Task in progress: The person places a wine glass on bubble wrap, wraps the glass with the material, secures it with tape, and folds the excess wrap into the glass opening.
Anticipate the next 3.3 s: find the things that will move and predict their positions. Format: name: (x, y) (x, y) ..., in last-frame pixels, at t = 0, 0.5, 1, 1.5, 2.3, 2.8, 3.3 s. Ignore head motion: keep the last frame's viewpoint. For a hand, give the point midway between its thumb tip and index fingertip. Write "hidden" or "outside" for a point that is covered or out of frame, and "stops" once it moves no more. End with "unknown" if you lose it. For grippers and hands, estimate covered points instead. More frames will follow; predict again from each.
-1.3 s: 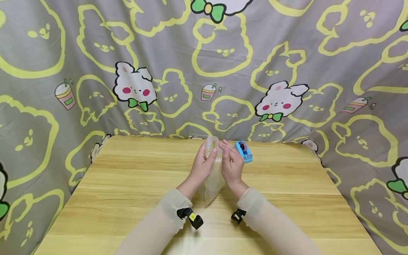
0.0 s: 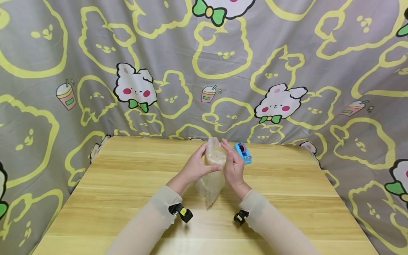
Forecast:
left hand: (218, 153) (219, 157) (219, 161) (219, 166) (217, 165) (215, 164) (215, 161)
right hand: (226, 147) (225, 149) (224, 151) (224, 155) (223, 164) (222, 166) (222, 162)

